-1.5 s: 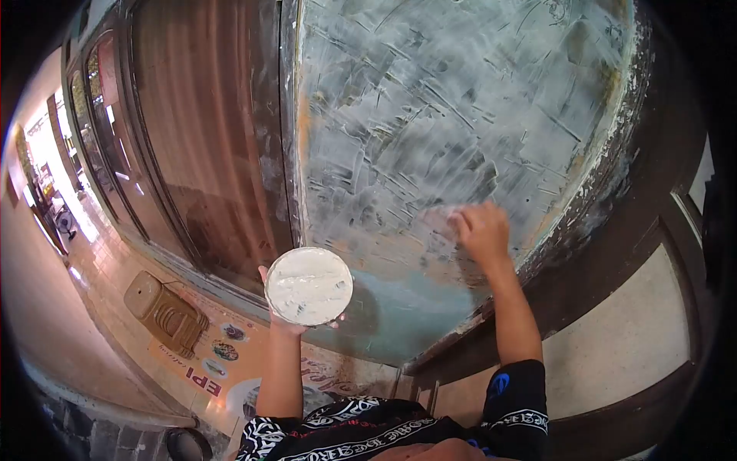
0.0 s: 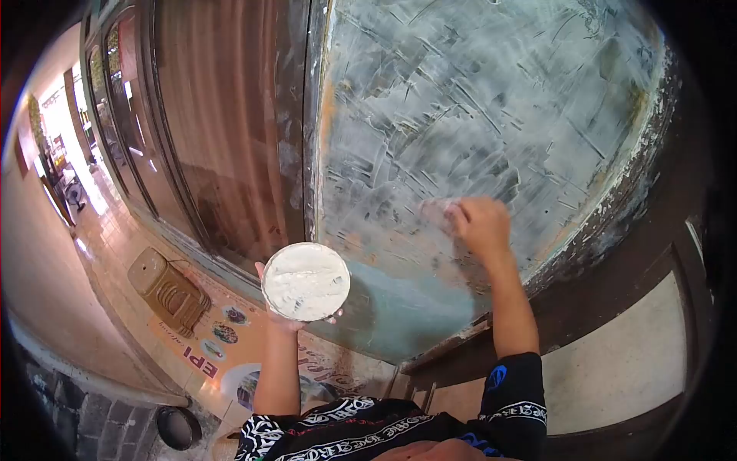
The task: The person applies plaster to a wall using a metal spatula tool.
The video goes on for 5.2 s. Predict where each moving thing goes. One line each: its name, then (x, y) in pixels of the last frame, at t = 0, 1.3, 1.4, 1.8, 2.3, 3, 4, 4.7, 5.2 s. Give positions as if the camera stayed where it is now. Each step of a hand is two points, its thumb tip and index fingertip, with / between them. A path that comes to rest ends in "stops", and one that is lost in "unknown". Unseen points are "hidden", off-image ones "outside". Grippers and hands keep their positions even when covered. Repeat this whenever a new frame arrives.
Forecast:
round tub of white plaster: (306, 281) (287, 244) (290, 247) (285, 249) (282, 254) (307, 267) (282, 294) (290, 298) (309, 315)
flat plaster-smeared spatula: (441, 214) (444, 194) (409, 220) (430, 188) (447, 170) (366, 257) (308, 283) (319, 289) (328, 294)
left hand: (255, 265)/(315, 253) (240, 225)/(298, 213) (245, 227)/(304, 221) (236, 230)/(298, 218) (232, 236)/(293, 223) (259, 240)/(320, 237) (242, 268)/(287, 262) (256, 268)/(300, 267) (279, 272)/(322, 277)
right hand: (453, 210)/(462, 210) (458, 192)/(468, 186) (423, 214)/(432, 208) (445, 184)/(455, 183) (462, 168)/(470, 169) (386, 226)/(381, 225) (320, 259)/(316, 255) (330, 268)/(327, 262) (329, 269)/(327, 262)

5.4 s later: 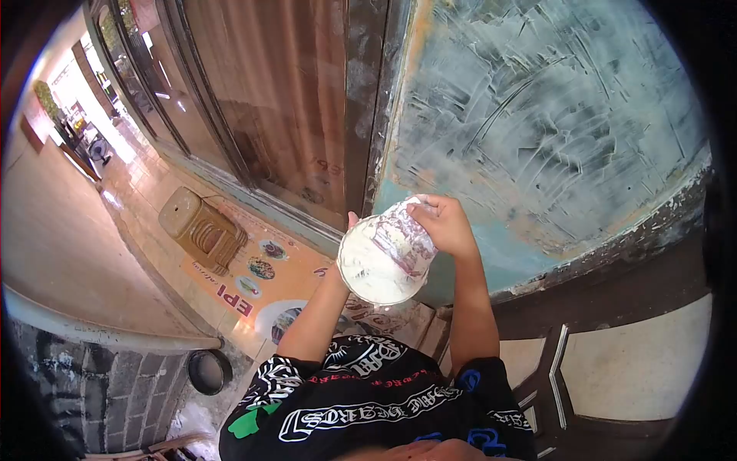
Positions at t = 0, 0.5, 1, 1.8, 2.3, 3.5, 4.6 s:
round tub of white plaster: (381, 260) (379, 251) (396, 217) (385, 217) (379, 216) (369, 221) (376, 223)
flat plaster-smeared spatula: (404, 237) (401, 226) (429, 188) (514, 110) (501, 117) (472, 161) (525, 123)
left hand: (345, 210)/(400, 216) (340, 201)/(398, 206) (353, 175)/(421, 192) (343, 181)/(409, 194) (335, 179)/(402, 191) (328, 187)/(394, 199) (334, 188)/(401, 201)
right hand: (408, 209)/(406, 207) (411, 198)/(408, 203) (455, 176)/(453, 172) (533, 106)/(540, 100) (522, 108)/(529, 101) (485, 163)/(491, 159) (550, 117)/(555, 114)

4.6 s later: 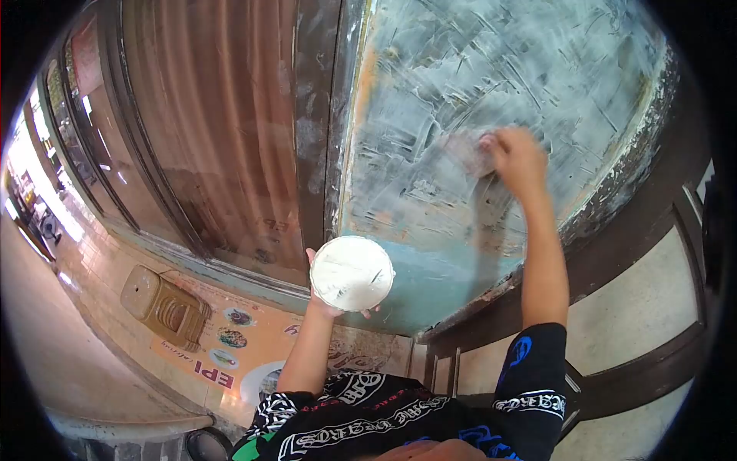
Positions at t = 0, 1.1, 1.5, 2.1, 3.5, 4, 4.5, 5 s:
round tub of white plaster: (351, 273) (355, 263) (346, 265) (332, 268) (346, 302) (353, 318) (360, 319) (373, 311)
flat plaster-smeared spatula: (470, 151) (507, 119) (448, 165) (463, 157) (443, 204) (457, 218) (480, 220) (504, 217)
left hand: (304, 248)/(369, 247) (304, 247)/(365, 232) (294, 251)/(358, 235) (280, 257)/(339, 238) (291, 298)/(342, 270) (299, 315)/(351, 288) (307, 315)/(356, 291) (322, 305)/(371, 283)
right hand: (491, 141)/(495, 136) (522, 117)/(524, 115) (463, 160)/(468, 158) (473, 160)/(480, 158) (460, 198)/(465, 193) (466, 215)/(472, 212) (490, 215)/(494, 213) (515, 212)/(520, 207)

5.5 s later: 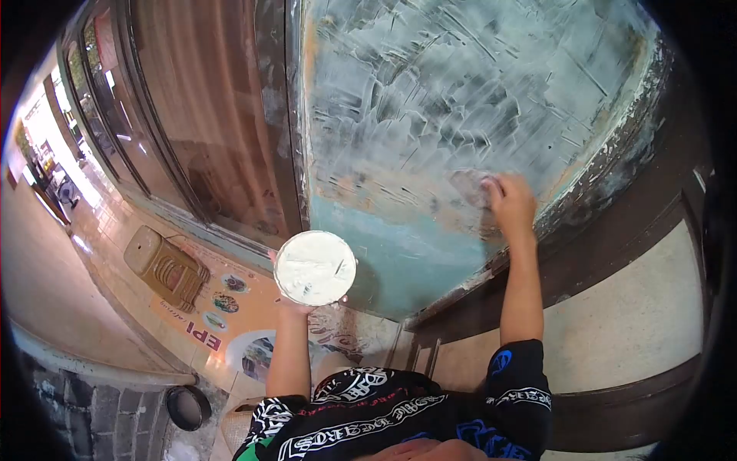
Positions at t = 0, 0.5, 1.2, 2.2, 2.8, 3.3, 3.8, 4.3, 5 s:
round tub of white plaster: (316, 267) (318, 265) (310, 263) (316, 262) (319, 261) (323, 264) (355, 268) (330, 271) (304, 255)
flat plaster-smeared spatula: (473, 187) (447, 196) (484, 152) (480, 178) (474, 201) (485, 202) (391, 259) (385, 229) (386, 227)
left hand: (267, 254)/(317, 238) (270, 250)/(322, 236) (262, 249)/(317, 236) (267, 249)/(317, 232) (271, 245)/(326, 234) (272, 249)/(321, 233) (307, 240)/(354, 234) (282, 245)/(327, 237) (252, 227)/(316, 222)
right hand: (485, 186)/(491, 181) (460, 190)/(467, 188) (500, 159)/(505, 160) (495, 180)/(502, 179) (492, 200)/(497, 199) (509, 201)/(508, 200) (403, 239)/(396, 236) (402, 220)/(394, 217) (408, 228)/(405, 216)

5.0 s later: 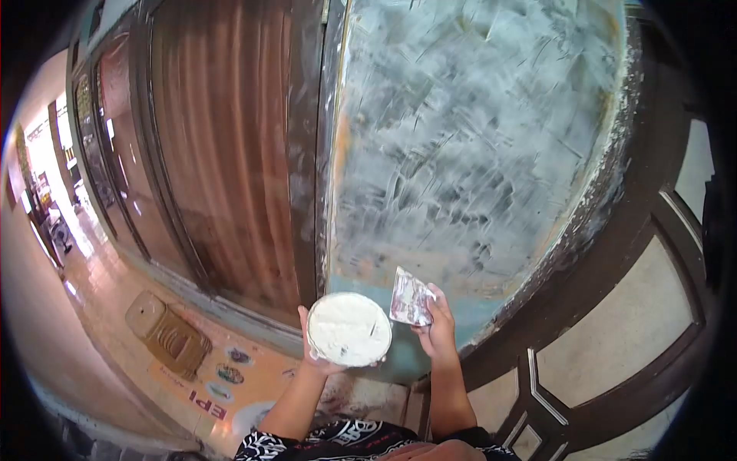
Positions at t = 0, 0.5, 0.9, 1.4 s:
round tub of white plaster: (349, 330) (371, 324) (380, 319) (390, 264)
flat plaster-smeared spatula: (411, 300) (425, 304) (426, 303) (465, 246)
left hand: (297, 307)/(357, 300) (323, 298)/(386, 296) (334, 294)/(394, 290) (330, 240)/(406, 230)
right hand: (430, 298)/(426, 289) (431, 334)/(440, 304) (453, 317)/(439, 302) (521, 271)/(500, 240)

